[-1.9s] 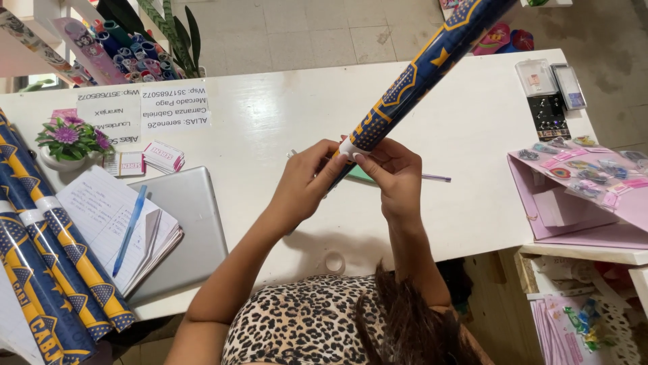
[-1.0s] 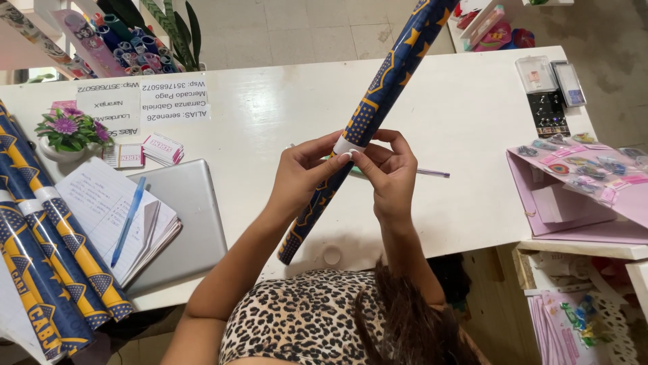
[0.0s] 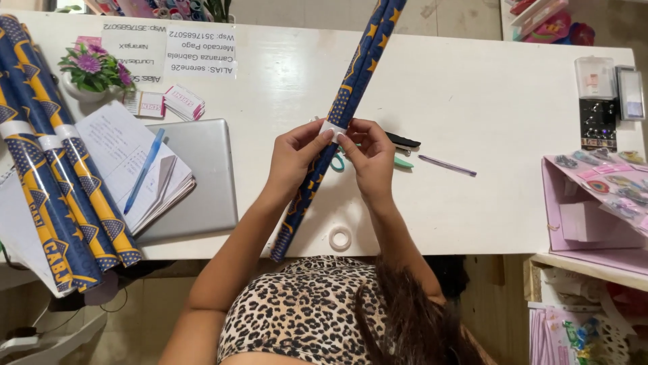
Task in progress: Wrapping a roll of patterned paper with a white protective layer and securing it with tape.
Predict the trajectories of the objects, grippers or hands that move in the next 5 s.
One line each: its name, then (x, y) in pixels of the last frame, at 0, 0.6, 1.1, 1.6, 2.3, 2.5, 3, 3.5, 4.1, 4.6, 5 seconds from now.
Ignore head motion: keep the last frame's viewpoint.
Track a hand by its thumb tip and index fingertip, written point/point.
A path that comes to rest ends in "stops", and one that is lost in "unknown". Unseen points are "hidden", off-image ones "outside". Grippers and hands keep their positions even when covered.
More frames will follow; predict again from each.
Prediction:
blue and yellow patterned paper roll: (339, 118) (369, 105) (381, 94) (377, 97) (378, 95) (377, 94) (373, 94) (384, 95) (394, 101) (394, 108) (397, 103)
white paper strip: (332, 132) (362, 111) (374, 100) stops
green plier stapler: (399, 153) (385, 129) (407, 100) (400, 106) (396, 103) (395, 101) (401, 99) (407, 98) (418, 101) (414, 104) (414, 108)
left hand: (336, 129)/(331, 116) (365, 114)/(358, 110) (379, 110)/(369, 104) (371, 112)/(365, 101) (369, 114)/(362, 98) (367, 119)/(363, 100) (366, 112)/(364, 97) (371, 117)/(368, 99) (365, 108)/(367, 109) (359, 105)/(362, 114) (365, 110)/(366, 114)
right hand: (336, 135)/(344, 121) (371, 150)/(379, 125) (385, 129)/(408, 111) (382, 132)/(404, 113) (380, 127)/(401, 108) (380, 125)/(399, 106) (381, 120)/(408, 105) (379, 114)/(375, 110) (378, 116)/(372, 118) (374, 121)/(369, 121) (374, 119)/(370, 123)

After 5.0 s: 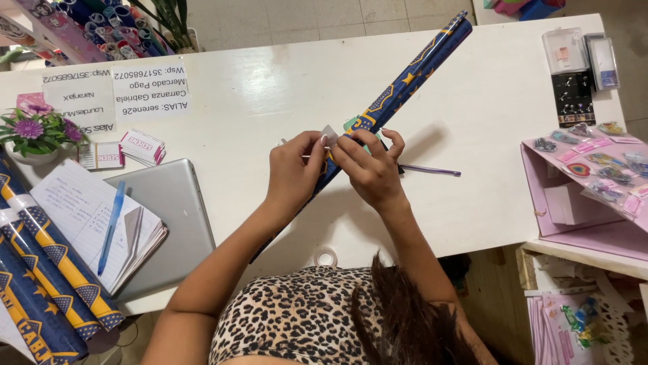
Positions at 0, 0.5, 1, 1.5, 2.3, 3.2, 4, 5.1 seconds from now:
blue and yellow patterned paper roll: (354, 132) (358, 130) (355, 129) (331, 125) (326, 125) (322, 132) stops
white paper strip: (329, 136) (345, 149) (346, 144) (337, 123) (326, 124) (319, 132) hidden hidden
green plier stapler: (369, 142) (358, 143) (356, 139) (364, 139) (342, 128) (344, 150) stops
left hand: (325, 139)/(328, 141) (340, 158)/(339, 149) (339, 168)/(345, 148) (315, 140)/(335, 128) (313, 138)/(324, 126) (292, 197)/(289, 161) (277, 260)/(258, 232) (347, 260)/(343, 235)
right hand: (337, 145)/(334, 150) (347, 140)/(355, 138) (348, 140)/(348, 131) (354, 150)/(384, 124) (332, 143)/(355, 129) (291, 189)/(299, 153) (274, 260)/(274, 214) (328, 222)/(326, 190)

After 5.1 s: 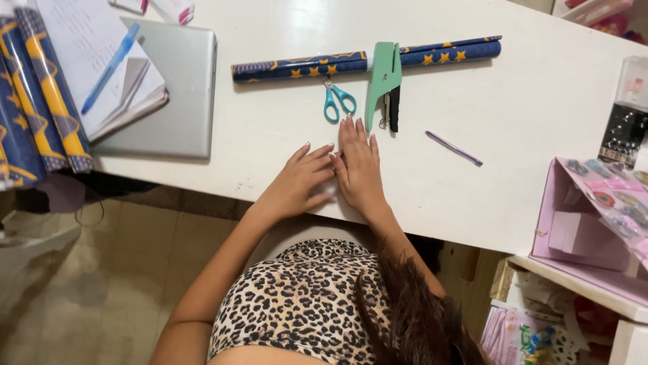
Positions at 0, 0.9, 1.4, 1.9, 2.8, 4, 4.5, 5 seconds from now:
small roll of clear tape: hidden (380, 52) (387, 5) (401, 34) (396, 20) (397, 21) (401, 24) (400, 28)
left hand: (334, 201)/(339, 176) (375, 64)/(390, 15) (394, 25)/outside (403, 50)/outside (392, 41)/outside (399, 39)/outside (402, 44)/outside (403, 32)/outside
right hand: (332, 154)/(341, 122) (374, 60)/(389, 45) (391, 25)/(389, 10) (406, 35)/(400, 41) (401, 43)/(386, 24) (404, 44)/(388, 29) (400, 44)/(389, 33) (418, 42)/(393, 34)

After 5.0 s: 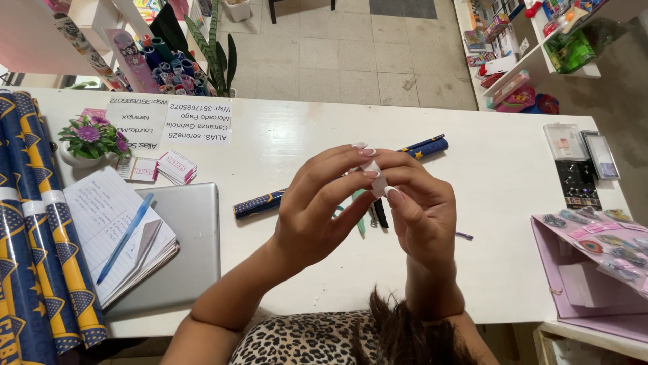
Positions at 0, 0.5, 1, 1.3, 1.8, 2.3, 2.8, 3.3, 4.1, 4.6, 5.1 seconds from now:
small roll of clear tape: (375, 178) (376, 180) (383, 186) (380, 186) (376, 180) (373, 180) (371, 180) (371, 190) (375, 194) (373, 185) (374, 187)
left hand: (380, 188)/(377, 172) (378, 184)/(378, 171) (381, 186)/(388, 180) (378, 183)/(379, 177) (381, 189)/(368, 156) (379, 188)/(363, 157) (372, 193)/(383, 186) (375, 204)/(359, 168) (367, 193)/(365, 176) (364, 193)/(378, 186) (378, 207)/(363, 165)
right hand: (392, 191)/(372, 186) (390, 193)/(368, 182) (395, 197)/(374, 192) (388, 201)/(365, 193) (390, 198)/(368, 185) (387, 196)/(364, 185) (382, 199)/(373, 192) (382, 213)/(371, 198) (377, 215)/(371, 205) (379, 203)/(367, 195) (378, 211)/(371, 199)

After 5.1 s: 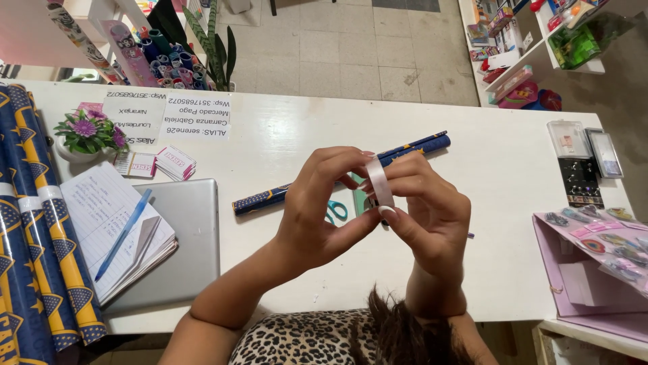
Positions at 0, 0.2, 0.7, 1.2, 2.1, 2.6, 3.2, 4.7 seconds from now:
left hand: (382, 204)/(367, 161) (379, 200)/(363, 158) (380, 198)/(359, 169) (374, 200)/(350, 162) (382, 193)/(372, 174) (383, 193)/(365, 164) (383, 190)/(380, 171) (378, 187)/(387, 176)
right hand: (383, 209)/(375, 196) (382, 204)/(395, 181) (392, 208)/(384, 178) (384, 207)/(368, 187) (383, 206)/(376, 193) (385, 207)/(372, 184) (394, 203)/(378, 185) (396, 197)/(376, 185)

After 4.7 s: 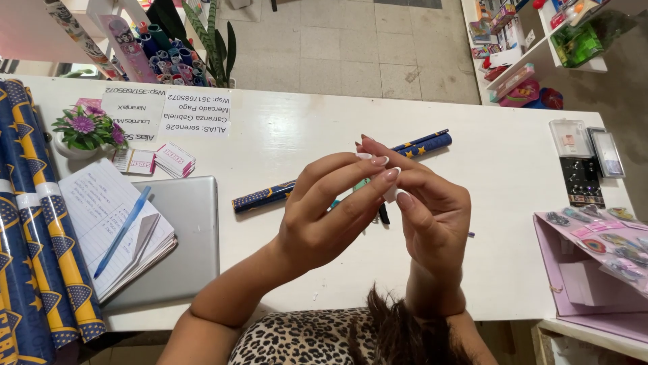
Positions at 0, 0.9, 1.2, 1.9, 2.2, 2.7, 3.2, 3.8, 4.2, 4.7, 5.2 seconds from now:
small roll of clear tape: (388, 188) (381, 183) (377, 183) (385, 190) (373, 186) (378, 189) (381, 191) (376, 193) (374, 186) (361, 186) (366, 183)
left hand: (381, 185)/(390, 173) (375, 183)/(385, 174) (375, 185)/(372, 164) (368, 198)/(389, 184) (375, 184)/(367, 164) (371, 189)/(374, 174) (377, 187)/(376, 172) (378, 193)/(379, 178) (379, 189)/(377, 175) (367, 194)/(360, 181) (369, 194)/(366, 173)
right hand: (399, 195)/(379, 183) (391, 193)/(375, 184) (390, 196)/(372, 176) (397, 186)/(377, 183) (389, 207)/(371, 183) (389, 198)/(373, 189) (386, 204)/(374, 193) (383, 207)/(371, 195) (381, 202)/(367, 188) (362, 204)/(359, 198) (361, 203)/(360, 192)

